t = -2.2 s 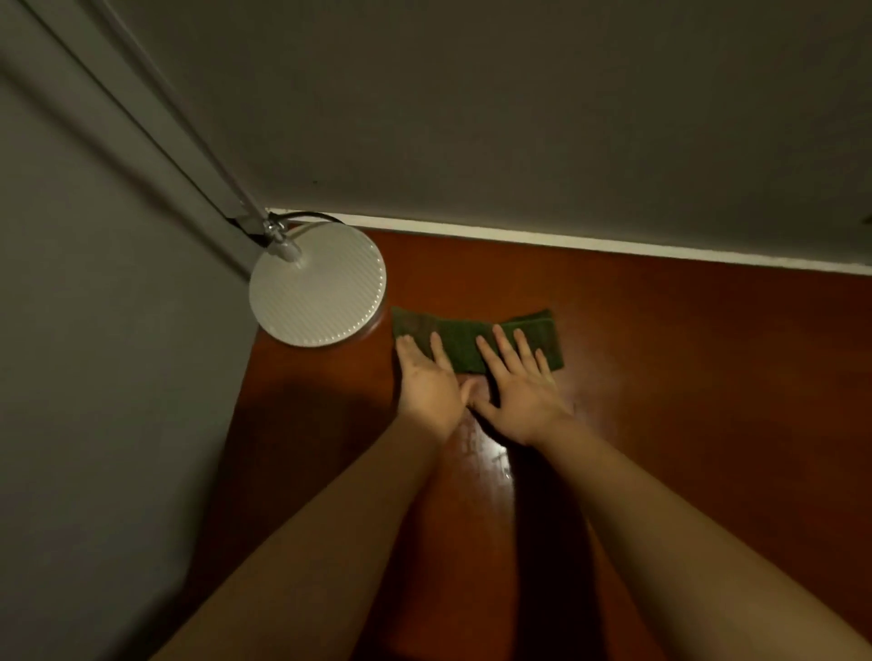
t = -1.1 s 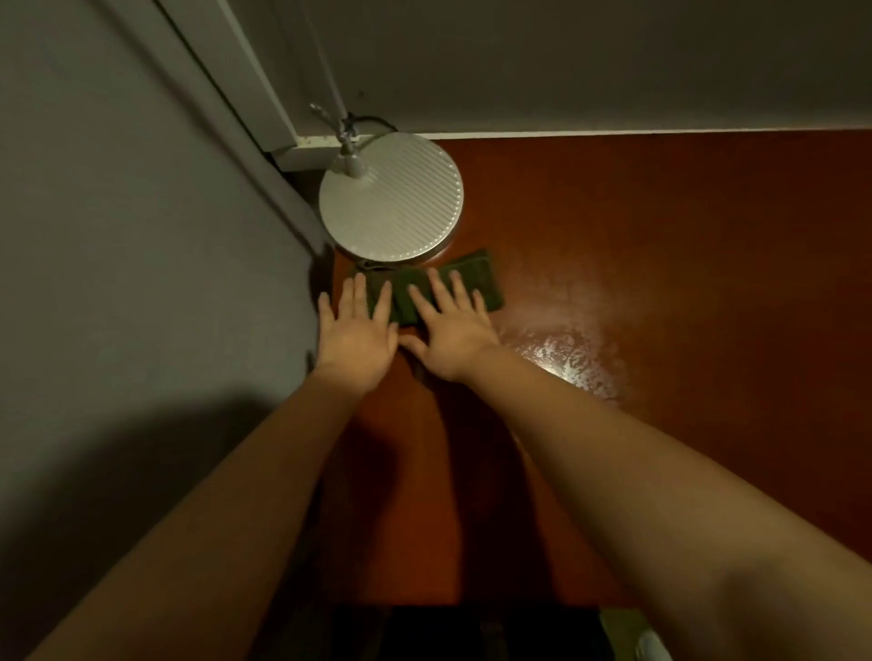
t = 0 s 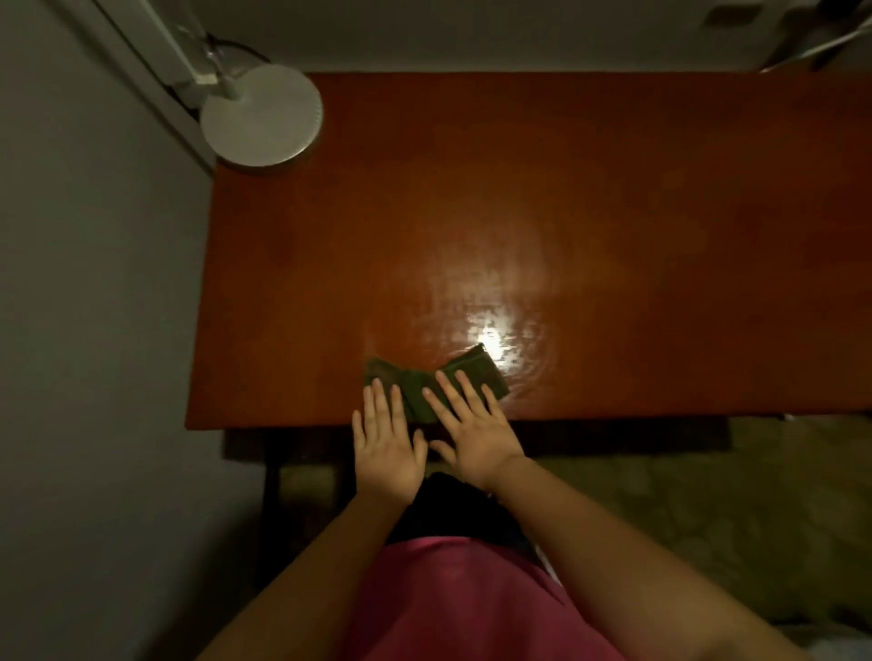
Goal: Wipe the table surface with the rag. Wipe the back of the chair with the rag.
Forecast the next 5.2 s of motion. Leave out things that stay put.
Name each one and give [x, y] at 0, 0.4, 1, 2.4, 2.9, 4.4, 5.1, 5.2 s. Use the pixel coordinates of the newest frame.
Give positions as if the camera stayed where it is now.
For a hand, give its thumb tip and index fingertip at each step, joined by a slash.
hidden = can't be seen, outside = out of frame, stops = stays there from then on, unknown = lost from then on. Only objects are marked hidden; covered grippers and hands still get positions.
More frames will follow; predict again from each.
dark green rag: [433, 387] [510, 401] [286, 383] [420, 285] [482, 198] hidden hidden outside
left hand: [419, 432]/[391, 393] [477, 441]/[455, 398] [277, 432]/[245, 394] [361, 262]/[368, 257] [412, 162]/[408, 164] unknown
right hand: [430, 438]/[430, 385] [510, 448]/[513, 395] [270, 435]/[277, 383] [481, 276]/[482, 269] [569, 197]/[561, 202] unknown

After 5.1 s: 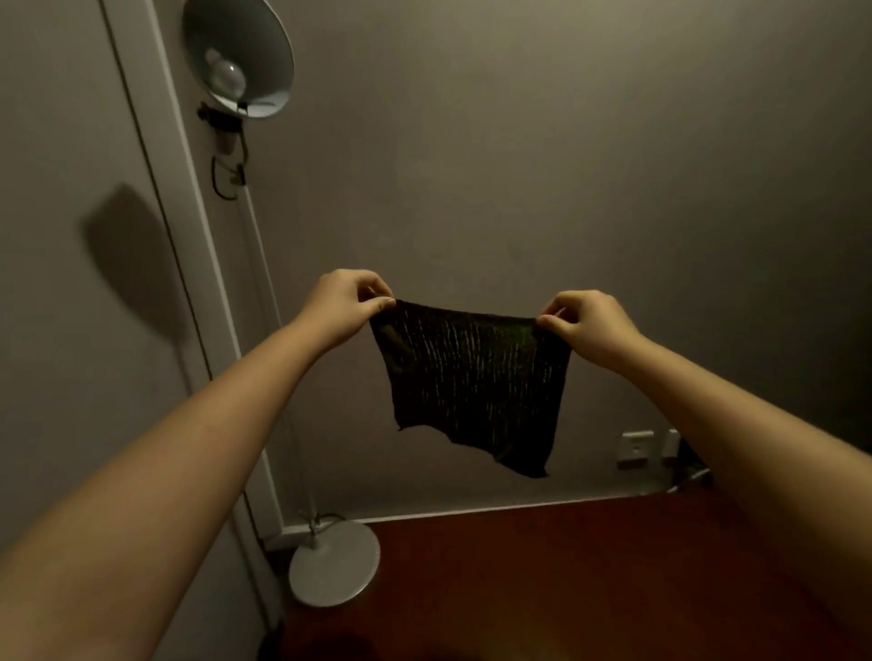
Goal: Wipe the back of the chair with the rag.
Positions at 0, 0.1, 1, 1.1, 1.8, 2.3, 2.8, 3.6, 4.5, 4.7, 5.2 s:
dark green rag: [474, 382] [485, 395] outside outside outside outside hidden hidden outside outside outside
left hand: [393, 303]/[394, 301] [412, 324]/[412, 322] outside outside outside outside outside outside outside outside outside
right hand: [539, 318]/[541, 321] [558, 341]/[559, 343] outside outside outside outside unknown

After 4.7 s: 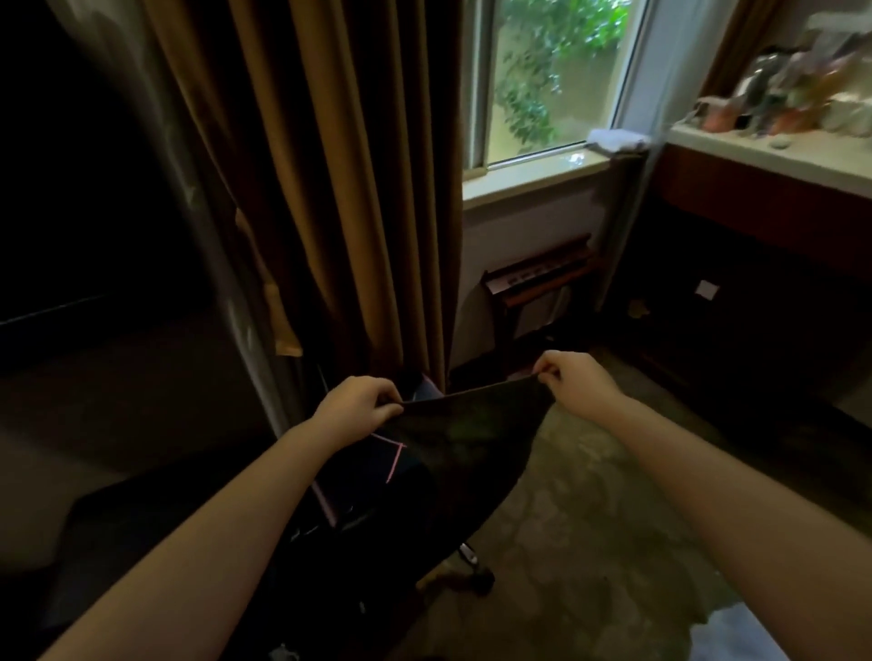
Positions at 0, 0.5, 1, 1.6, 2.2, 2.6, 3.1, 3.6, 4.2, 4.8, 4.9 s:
dark green rag: [470, 439] [488, 445] [488, 445] [468, 445] [544, 543] [617, 569] [683, 607] [650, 653] [728, 566] [747, 542] [754, 529]
left hand: [402, 409]/[403, 407] [441, 379]/[442, 376] [477, 405]/[466, 415] [478, 460]/[458, 461] [587, 634]/[554, 615] outside/[635, 660] outside outside outside outside outside
right hand: [544, 373]/[532, 373] [498, 355]/[490, 351] [469, 378]/[466, 384] [502, 449]/[501, 429] [618, 616]/[623, 578] [707, 658]/[711, 632] outside outside [812, 626]/[769, 621] [825, 606]/[784, 586] [831, 579]/[794, 578]

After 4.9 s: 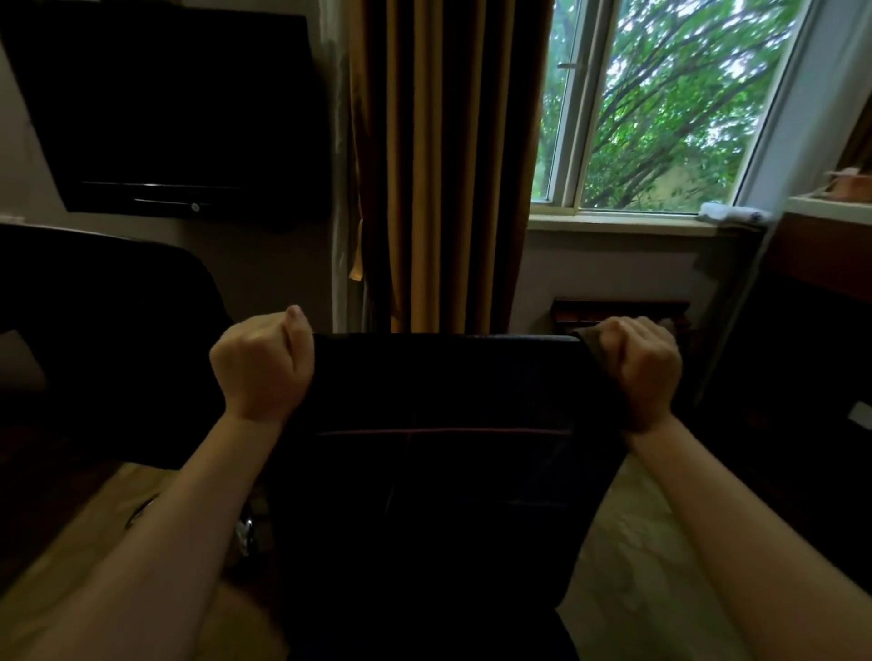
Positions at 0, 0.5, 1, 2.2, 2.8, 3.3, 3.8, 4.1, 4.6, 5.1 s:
dark green rag: [616, 357] [406, 354] [307, 363] [594, 342] [590, 367] [514, 346] [689, 407] [667, 436] [664, 351] [663, 355]
left hand: [281, 304]/[287, 345] [261, 321]/[286, 372] [269, 372]/[288, 400] [278, 316]/[312, 355] [371, 292]/[362, 341] [392, 299]/[384, 343] [402, 306]/[393, 346] [399, 302]/[389, 344] [396, 300]/[388, 340] [386, 298]/[377, 337]
right hand: [616, 314]/[602, 343] [385, 337]/[395, 341] [236, 360]/[270, 385] [594, 302]/[583, 320] [600, 322]/[592, 338] [493, 330]/[490, 324] [732, 350]/[729, 359] [683, 379]/[716, 360] [617, 356]/[647, 324] [629, 364]/[666, 329]

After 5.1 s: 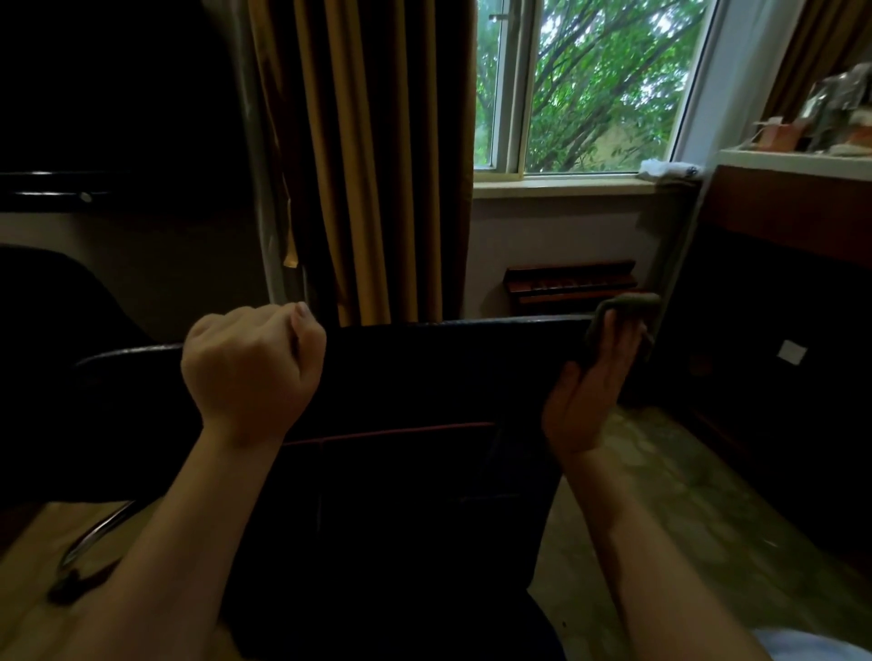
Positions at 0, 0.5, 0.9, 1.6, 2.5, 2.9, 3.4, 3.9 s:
dark green rag: [617, 331] [487, 342] [587, 383] [557, 408] [470, 415] [435, 433] [407, 433] [405, 420]
left hand: [287, 298]/[286, 345] [286, 303]/[289, 353] [280, 301]/[284, 352] [287, 304]/[290, 353] [300, 301]/[304, 349] [209, 312]/[214, 350] [215, 325]/[226, 361] [247, 342]/[255, 344]
right hand: [582, 345]/[619, 301] [480, 375]/[456, 344] [578, 383]/[590, 337] [544, 405]/[523, 383] [459, 406]/[431, 402] [426, 425]/[397, 430] [379, 430]/[369, 437] [376, 420]/[361, 436]

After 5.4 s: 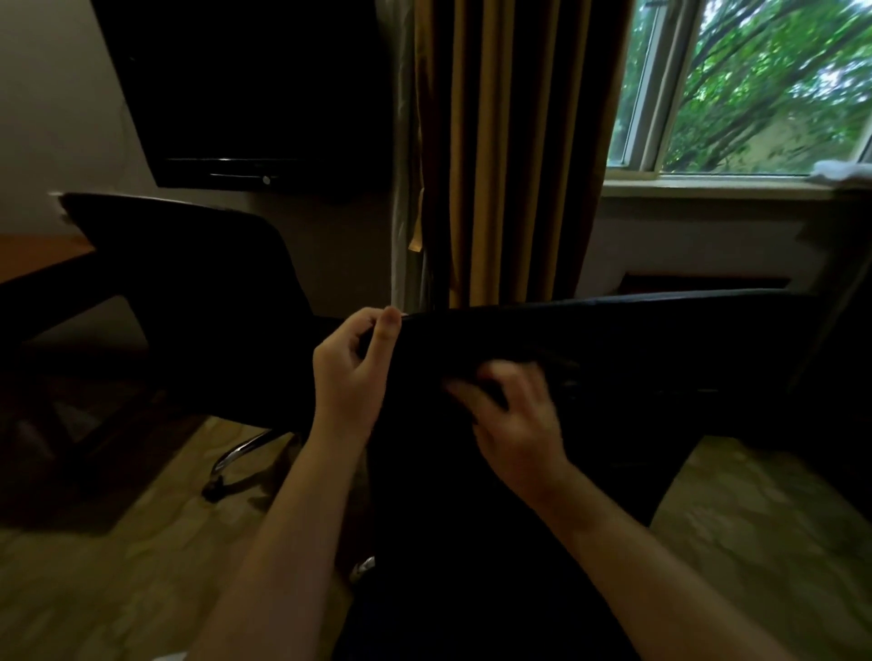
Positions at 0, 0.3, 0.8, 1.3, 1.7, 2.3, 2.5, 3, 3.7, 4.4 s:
dark green rag: [507, 384] [505, 334] [458, 329] [445, 355] [471, 403] [561, 354] [521, 387] [528, 404] [550, 383] [521, 385]
left hand: [391, 309]/[407, 325] [359, 305]/[407, 323] [335, 314]/[408, 323] [310, 378]/[377, 378] [344, 385]/[380, 382] [395, 391]/[383, 390] [402, 388]/[383, 377] [419, 391]/[377, 370] [417, 404]/[375, 376] [410, 402]/[377, 373]
right hand: [466, 397]/[449, 370] [460, 340]/[454, 308] [417, 329]/[406, 286] [415, 372]/[394, 334] [445, 405]/[415, 387] [510, 355]/[504, 338] [487, 388]/[482, 370] [498, 413]/[483, 400] [521, 383]/[511, 362] [479, 399]/[482, 365]

